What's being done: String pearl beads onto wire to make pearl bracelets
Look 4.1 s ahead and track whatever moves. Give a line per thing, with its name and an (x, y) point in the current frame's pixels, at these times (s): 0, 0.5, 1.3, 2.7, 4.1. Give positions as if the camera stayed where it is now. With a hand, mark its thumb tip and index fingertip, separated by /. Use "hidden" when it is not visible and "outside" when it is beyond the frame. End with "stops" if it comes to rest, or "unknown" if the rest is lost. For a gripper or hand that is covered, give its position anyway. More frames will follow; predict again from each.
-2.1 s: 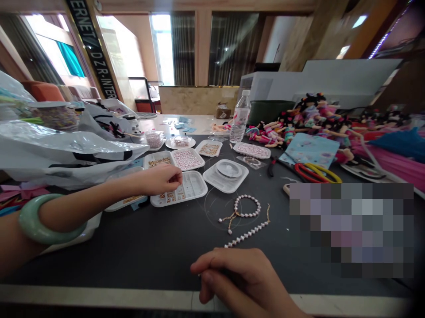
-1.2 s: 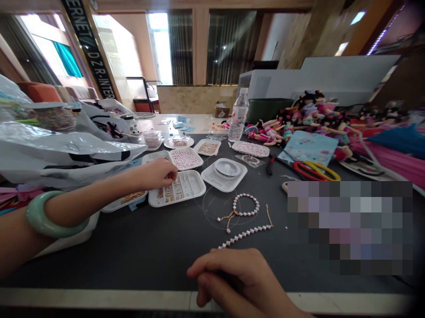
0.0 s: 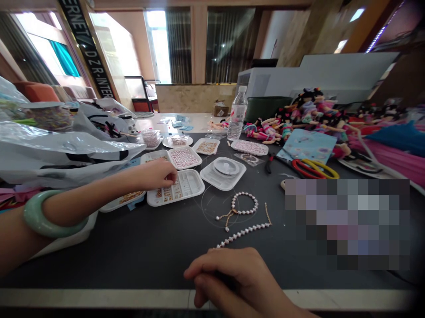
pearl strand on wire: (242, 232) (243, 232) (244, 232) (229, 294) (224, 295)
left hand: (172, 182)/(172, 186) (176, 183)/(172, 185) (188, 170)/(183, 176) (225, 211)/(226, 221) (231, 227)/(226, 234)
right hand: (200, 275)/(182, 283) (200, 276)/(181, 284) (203, 256)/(187, 262) (229, 238)/(245, 290) (214, 239)/(216, 277)

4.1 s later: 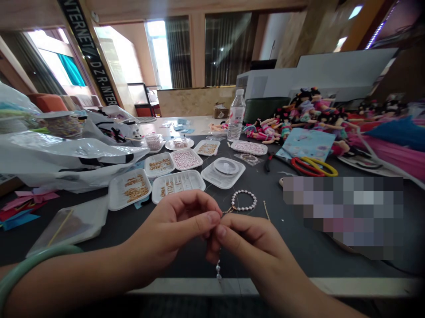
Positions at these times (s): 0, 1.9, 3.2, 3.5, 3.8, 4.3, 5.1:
pearl strand on wire: (218, 269) (214, 253) (213, 256) (213, 257) (214, 257) (215, 259) (246, 221)
small gold jewelry finding: hidden hidden hidden hidden hidden (179, 191) (202, 225)
left hand: (225, 215)/(221, 221) (157, 163)/(160, 165) (134, 179)/(137, 181) (132, 174)/(138, 174) (138, 167)/(143, 164) (178, 191)/(179, 186) (199, 223)/(203, 217)
right hand: (211, 225)/(213, 257) (211, 227)/(208, 247) (210, 232)/(207, 250) (211, 236)/(206, 253) (210, 234)/(205, 251) (210, 236)/(207, 253) (216, 247)/(210, 274)

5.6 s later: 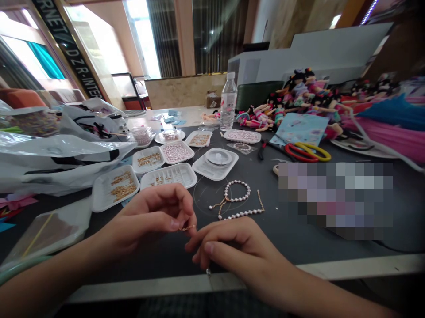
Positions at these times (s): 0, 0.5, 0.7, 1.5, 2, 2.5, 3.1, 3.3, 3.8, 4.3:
pearl strand on wire: (239, 215) (240, 215) (240, 215) (240, 215) (239, 216) (207, 268) (210, 262) (216, 262) (224, 261) (230, 239)
small gold jewelry finding: (188, 228) (185, 230) (185, 232) (187, 233) (187, 234) (194, 238) hidden hidden hidden hidden
left hand: (185, 226)/(188, 218) (186, 227)/(187, 219) (186, 228)/(187, 220) (185, 229)/(187, 222) (187, 229)/(187, 222) (196, 233)/(198, 227) (218, 197)/(218, 202) (221, 177)/(220, 182) (165, 130)/(168, 130) (102, 109)/(99, 115)
right hand: (206, 248)/(201, 280) (205, 252)/(204, 281) (205, 253)/(204, 283) (205, 255)/(203, 286) (205, 256)/(203, 287) (200, 244)/(194, 272) (216, 211)/(215, 241) (223, 206)/(220, 233) (224, 211)/(221, 239) (217, 219)/(211, 227)

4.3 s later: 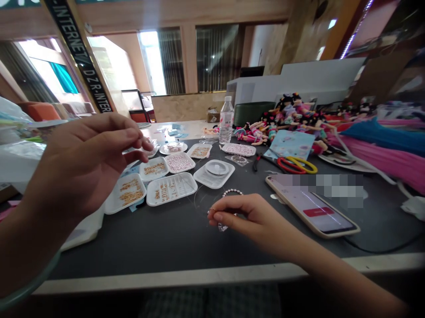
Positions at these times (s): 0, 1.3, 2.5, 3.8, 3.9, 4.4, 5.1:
pearl strand on wire: (222, 227) (221, 186) (220, 161) stops
red and yellow scissors: (291, 164) hidden (303, 158) (296, 128) (295, 126) (296, 118) (302, 106)
left hand: (139, 135)/(139, 139) (238, 55)/(237, 60) (232, 43)/(236, 39) (238, 51)/(245, 48) (238, 50)/(243, 47) (239, 49)/(240, 52) (239, 55)/(240, 57)
right hand: (214, 216)/(209, 223) (236, 145)/(234, 146) (294, 149)/(297, 146) (272, 144)/(295, 127) (272, 143)/(298, 127) (273, 135)/(298, 119) (279, 124)/(309, 111)

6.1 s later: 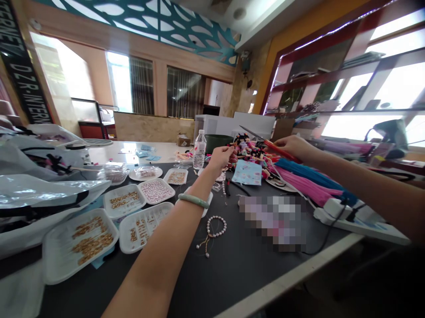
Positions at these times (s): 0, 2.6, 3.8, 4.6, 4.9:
pearl strand on wire: (224, 184) (222, 175) (224, 187) (233, 190) (241, 196)
red and yellow scissors: (268, 144) (276, 157) (270, 189) (276, 190) (275, 190)
left hand: (234, 147)/(237, 154) (238, 140)/(237, 147) (238, 161)/(240, 164) (256, 160)/(243, 167) (261, 164)/(258, 175)
right hand: (263, 151)/(271, 154) (275, 145)/(266, 165) (271, 178)/(256, 195) (279, 177)/(263, 195) (280, 177)/(262, 195)

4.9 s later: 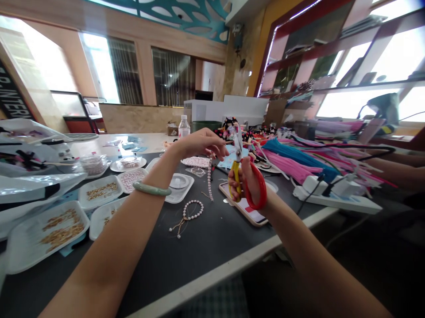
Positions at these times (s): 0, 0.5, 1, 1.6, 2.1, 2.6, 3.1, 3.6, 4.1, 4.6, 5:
pearl strand on wire: (209, 178) (199, 177) (194, 176) (195, 177) (196, 177) (196, 179) (199, 181) (198, 180) stops
red and yellow scissors: (242, 170) (239, 172) (236, 172) (234, 174) (232, 176) (231, 177) stops
left hand: (228, 144)/(225, 156) (223, 145)/(210, 152) (228, 141)/(220, 156) (221, 143)/(216, 153) (222, 147)/(223, 156) (220, 151)/(216, 156) (219, 153)/(215, 160) (218, 151)/(210, 155) stops
right hand: (244, 156)/(232, 177) (240, 159)/(229, 179) (236, 162)/(228, 180) (230, 166)/(224, 183) (229, 170)/(223, 184) (228, 173)/(222, 186) (226, 173)/(219, 187) (225, 174)/(221, 189) (226, 174)/(221, 191) stops

